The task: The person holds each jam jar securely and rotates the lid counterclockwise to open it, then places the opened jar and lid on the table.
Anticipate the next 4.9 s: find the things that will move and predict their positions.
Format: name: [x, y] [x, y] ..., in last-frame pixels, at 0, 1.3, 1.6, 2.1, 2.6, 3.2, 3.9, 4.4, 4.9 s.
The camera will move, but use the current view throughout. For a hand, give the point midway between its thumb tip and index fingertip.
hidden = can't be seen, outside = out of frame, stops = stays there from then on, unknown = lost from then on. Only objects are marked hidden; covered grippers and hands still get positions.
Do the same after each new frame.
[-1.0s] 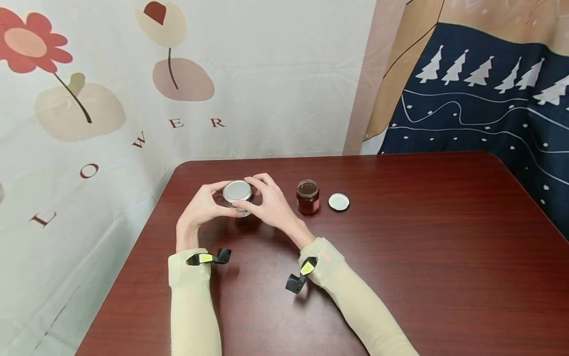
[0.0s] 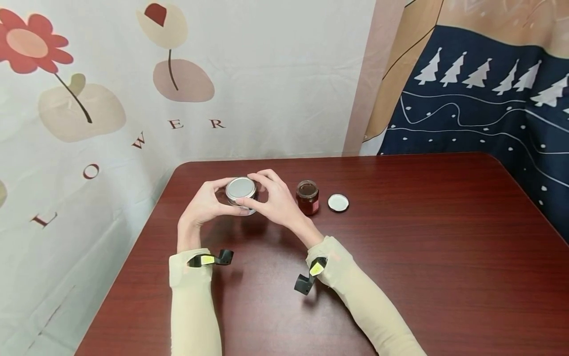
glass jam jar with blue label: [242, 201] [249, 198] [251, 198] [256, 197] [260, 198] [268, 199] [275, 200] [282, 201] [288, 201]
silver metal jar lid: [241, 188] [248, 184] [250, 184] [255, 183] [260, 183] [267, 184] [275, 185] [282, 185] [288, 185]
left hand: [238, 198] [244, 195] [247, 195] [252, 194] [257, 195] [263, 197] [271, 198] [279, 199] [285, 199]
right hand: [235, 190] [242, 188] [244, 187] [250, 185] [255, 185] [262, 187] [270, 187] [277, 188] [284, 188]

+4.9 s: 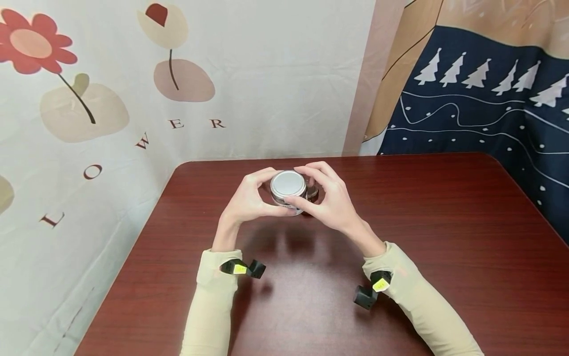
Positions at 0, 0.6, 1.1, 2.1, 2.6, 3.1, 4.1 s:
glass jam jar with blue label: [288, 200] [297, 201] [308, 202] [322, 205] [326, 206] stops
silver metal jar lid: [288, 184] [297, 185] [309, 187] [325, 192] [330, 193] [332, 193] [336, 196]
left hand: [285, 198] [293, 198] [305, 198] [321, 203] [326, 204] stops
right hand: [284, 186] [293, 187] [305, 189] [323, 194] stops

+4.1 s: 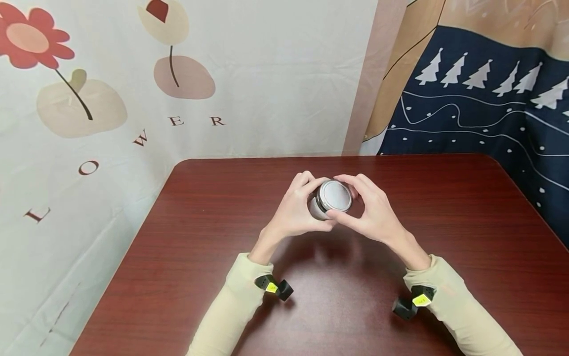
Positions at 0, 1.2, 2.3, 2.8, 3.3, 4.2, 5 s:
glass jam jar with blue label: [326, 206] [331, 210] [333, 215] [333, 216] [333, 217] [331, 225] [329, 210]
silver metal jar lid: [335, 196] [341, 201] [341, 207] [341, 207] [341, 207] [338, 213] [337, 200]
left hand: [327, 203] [332, 209] [334, 216] [336, 218] [335, 222] [331, 229] [332, 213]
right hand: [324, 196] [327, 201] [327, 206] [328, 209] [327, 208] [324, 212] [329, 199]

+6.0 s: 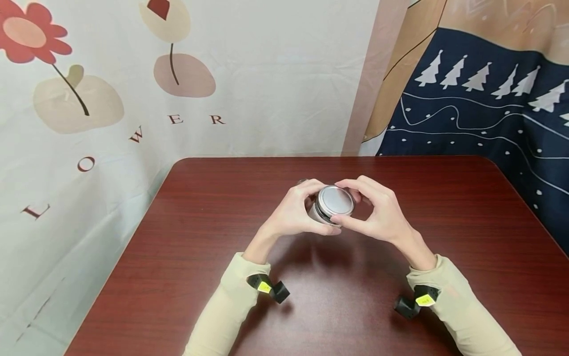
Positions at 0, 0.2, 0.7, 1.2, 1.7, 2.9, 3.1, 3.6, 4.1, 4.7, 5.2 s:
glass jam jar with blue label: [327, 211] [327, 212] [328, 215] [328, 219] [329, 222] [328, 222] [328, 219] [329, 211] [328, 211] [327, 215] [327, 220]
left hand: [330, 213] [329, 215] [330, 218] [330, 223] [329, 229] [328, 226] [329, 223] [331, 213] [331, 213] [331, 218] [330, 227]
right hand: [328, 202] [328, 203] [329, 205] [327, 209] [327, 214] [325, 209] [326, 206] [329, 203] [329, 205] [326, 208] [324, 214]

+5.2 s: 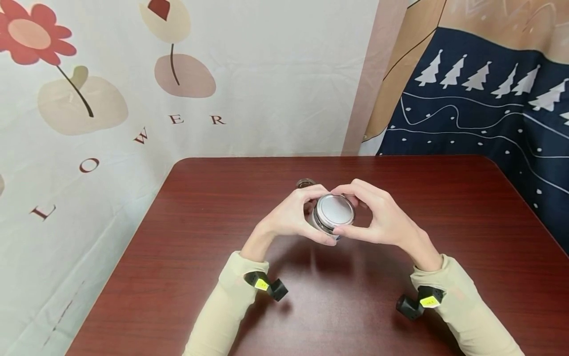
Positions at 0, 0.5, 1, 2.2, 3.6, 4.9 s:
right hand: [324, 214] [324, 213] [326, 207] [324, 217] [329, 208] [333, 204]

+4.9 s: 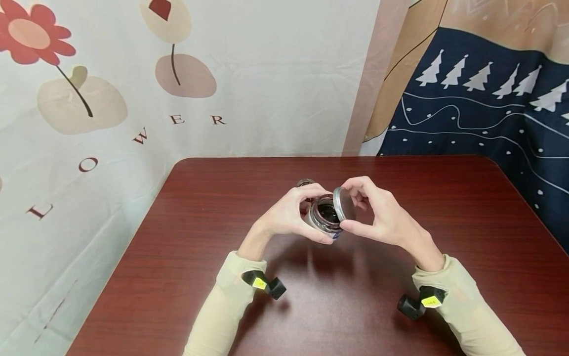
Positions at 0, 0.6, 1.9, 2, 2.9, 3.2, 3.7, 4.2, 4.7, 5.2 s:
glass jam jar with blue label: [326, 218] [326, 217] [318, 214] [317, 214] [312, 214] [309, 214] stops
left hand: [327, 222] [326, 221] [318, 219] [317, 218] [311, 217] [309, 218] stops
right hand: [334, 205] [337, 203] [335, 212] [335, 213] [335, 218] stops

